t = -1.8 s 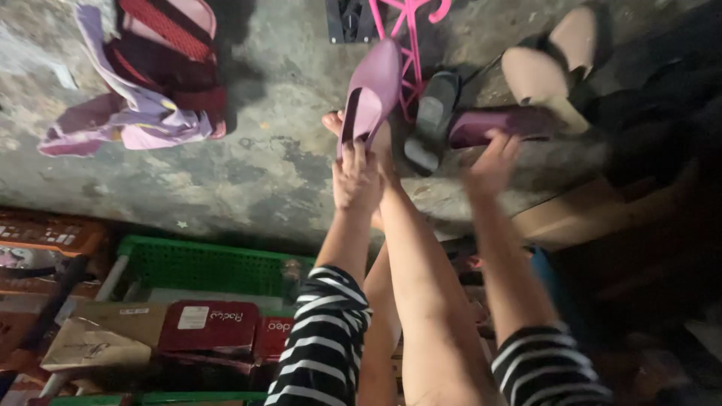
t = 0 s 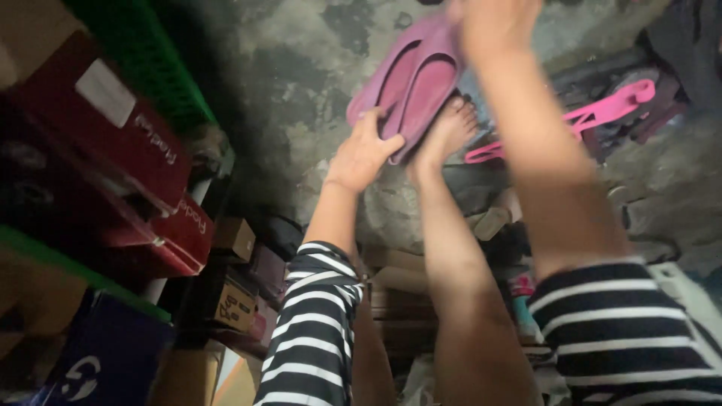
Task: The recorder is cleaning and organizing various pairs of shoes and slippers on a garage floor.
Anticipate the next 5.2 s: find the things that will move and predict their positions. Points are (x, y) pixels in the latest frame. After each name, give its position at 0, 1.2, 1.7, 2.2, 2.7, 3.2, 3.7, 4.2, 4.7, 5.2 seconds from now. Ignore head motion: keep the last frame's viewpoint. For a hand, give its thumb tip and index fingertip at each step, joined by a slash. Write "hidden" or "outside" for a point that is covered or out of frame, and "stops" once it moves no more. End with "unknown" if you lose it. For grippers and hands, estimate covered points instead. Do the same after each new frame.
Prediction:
purple flat shoe: (395, 65) (372, 70) (411, 58) (388, 71) (405, 66) (408, 70) (412, 83) (335, 102) (281, 121) (328, 97)
purple flat shoe: (429, 96) hidden (463, 81) (447, 100) (445, 94) (441, 104) (469, 92) (405, 86) (337, 167) (359, 158)
pink cloth: hidden (474, 49) (528, 53) (490, 48) (536, 41) (538, 71) (477, 122) (450, 86) stops
left hand: (382, 155)/(399, 142) (405, 124)/(410, 110) (406, 112)/(418, 105) (407, 110)/(416, 102) (408, 126)/(415, 110) (404, 134)/(407, 118) (419, 139)/(412, 136) (382, 168)/(373, 170) (307, 188)/(293, 193) (318, 174)/(299, 181)
right hand: (459, 89)/(473, 81) (457, 92)/(489, 40) (465, 102)/(472, 104) (458, 70)/(457, 62) (468, 111)/(469, 118) (504, 99)/(505, 90) (465, 124)/(460, 123) (457, 142)/(485, 119) (371, 80)/(386, 42) (390, 41)/(396, 50)

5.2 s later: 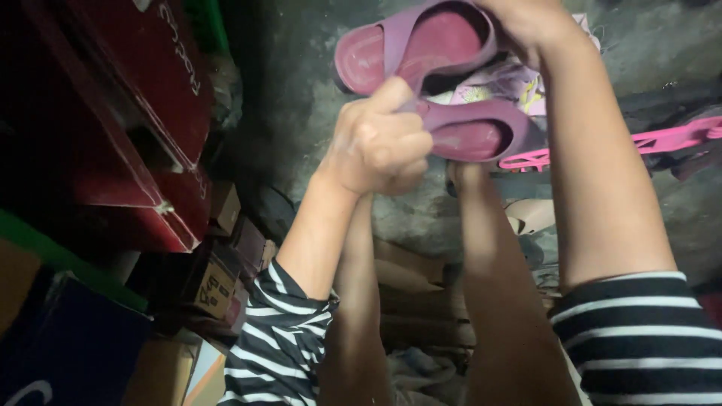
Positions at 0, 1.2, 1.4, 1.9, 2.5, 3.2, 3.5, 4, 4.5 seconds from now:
purple flat shoe: (417, 47) (366, 56) (370, 55) (377, 42) (303, 14) outside stops
purple flat shoe: (474, 133) (355, 102) (347, 104) (316, 69) (263, 54) (192, 33) stops
left hand: (417, 144)/(394, 149) (328, 91)/(287, 99) (356, 107)/(355, 114) (367, 92)/(328, 86) (218, 57)/(235, 32) (339, 56)/(338, 39) (547, 179)/(550, 116) (601, 76)/(580, 56) outside
right hand: outside/(494, 11) (409, 87)/(434, 62) (414, 90)/(431, 69) (400, 82)/(406, 58) (245, 8)/outside (349, 62)/(352, 28) (549, 91)/(521, 72) (690, 52)/outside unknown

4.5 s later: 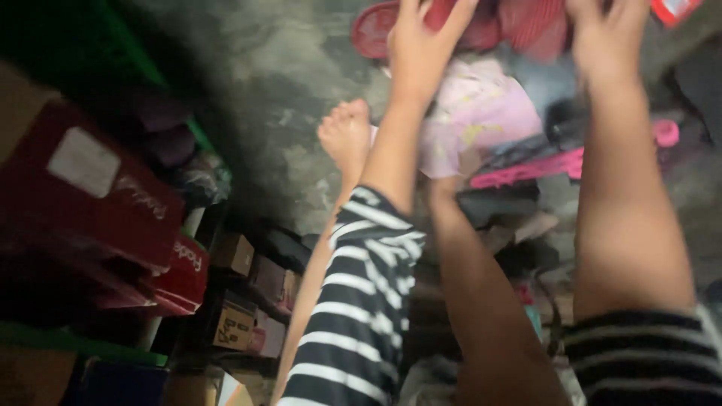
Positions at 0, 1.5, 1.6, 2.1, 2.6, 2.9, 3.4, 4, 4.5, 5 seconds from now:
pair of red sandals: (474, 27) hidden hidden hidden (61, 51) stops
black flat shoe: outside outside outside outside (693, 128) (673, 143) (642, 168) (618, 137) (594, 80) (466, 4)
black flat shoe: (496, 205) (496, 205) (496, 205) (496, 205) (496, 205) (496, 205) (496, 205) (503, 201) (593, 253) (522, 49)
left hand: (461, 7)/(436, 13) (165, 63)/(170, 38) (191, 69)/(191, 60) (493, 149)/(496, 105) (546, 170)/(556, 139) (553, 180)/(569, 157) (623, 179)/(633, 153) (567, 188)/(568, 169) (536, 160)/(533, 147) (453, 61)/(448, 39)

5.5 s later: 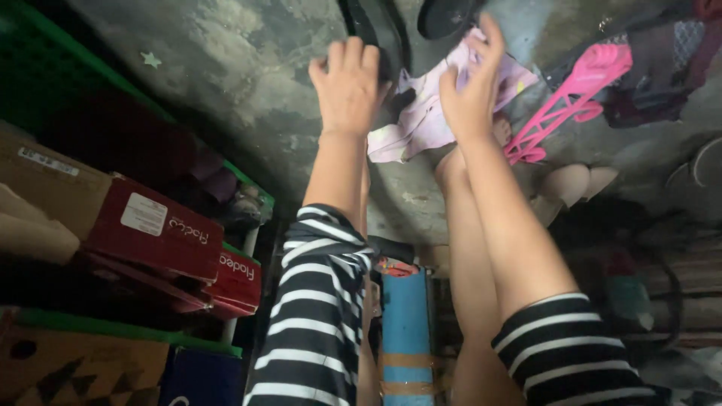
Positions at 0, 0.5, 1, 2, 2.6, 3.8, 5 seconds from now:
pink cloth: (434, 104) (453, 101) (495, 24) (496, 95) outside hidden hidden
black flat shoe: (375, 32) (374, 20) (390, 10) outside outside hidden hidden
black flat shoe: (446, 16) (446, 16) (457, 6) outside (534, 392) hidden hidden
left hand: (384, 86)/(373, 57) (440, 24)/outside unknown
right hand: (443, 70)/(484, 20) (494, 93)/(486, 104) outside (505, 131)/(501, 117) outside unknown

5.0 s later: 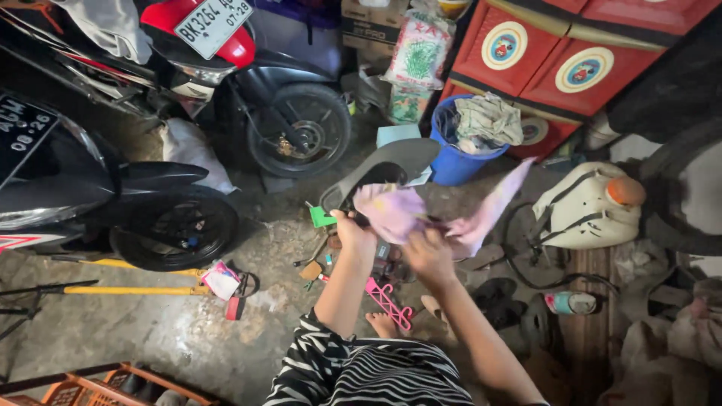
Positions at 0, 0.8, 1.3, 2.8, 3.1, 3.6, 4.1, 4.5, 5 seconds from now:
pink cloth: (434, 214) (495, 198) (473, 214) (482, 164) (480, 168) (489, 175) (459, 178) (428, 205) (398, 190)
black flat shoe: (389, 166) (411, 192) (429, 175) (424, 179) (407, 165) (428, 193) (406, 187) (372, 161) (361, 179)
black flat shoe: hidden (413, 237) (449, 249) (418, 250) (428, 232) (451, 260) (431, 247) (387, 214) (388, 200)
left hand: (331, 207)/(352, 194) (350, 193)/(361, 198) (389, 179)/(399, 183) (384, 179)/(392, 190) (367, 166)/(390, 169) (408, 191)/(419, 204) (371, 194)/(382, 198) (324, 184)/(338, 186) (331, 205)/(350, 200)
right hand: (412, 245)/(410, 237) (494, 212)/(493, 193) (457, 226)/(455, 210) (481, 194)/(474, 188) (454, 199)/(454, 186) (459, 210)/(448, 186) (460, 202)/(447, 190) (435, 239)/(427, 230) (393, 229)/(382, 212)

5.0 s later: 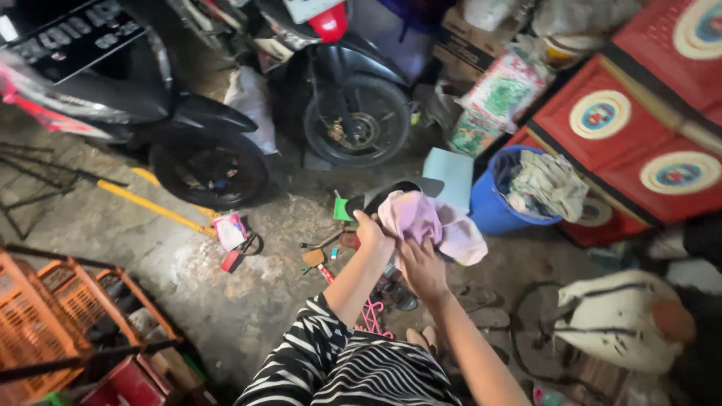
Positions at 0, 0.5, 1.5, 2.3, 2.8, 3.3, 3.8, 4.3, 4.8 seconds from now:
pink cloth: (426, 223) (426, 241) (449, 214) (432, 238) (400, 200) (439, 246) (396, 236) (371, 235) (256, 243)
black flat shoe: (395, 195) (366, 189) (347, 185) (357, 154) (373, 150) (321, 148) (338, 169) (267, 180) (219, 259)
black flat shoe: (413, 229) (419, 216) (378, 225) (396, 234) (383, 227) (371, 221) (367, 227) (329, 239) (291, 290)
left hand: (354, 209)/(375, 211) (337, 237)/(360, 237) (316, 234)/(337, 239) (324, 201)/(343, 207) (330, 200)/(351, 211) (301, 207)/(323, 198) (312, 222)/(333, 217) (249, 241)/(272, 229) (211, 285)/(225, 282)
right hand: (405, 260)/(401, 240) (397, 246)/(398, 231) (472, 230)/(463, 226) (439, 253)/(438, 234) (398, 248)/(390, 239) (448, 243)/(442, 239) (398, 278)/(399, 278) (376, 269)/(367, 268) (267, 249)/(255, 251)

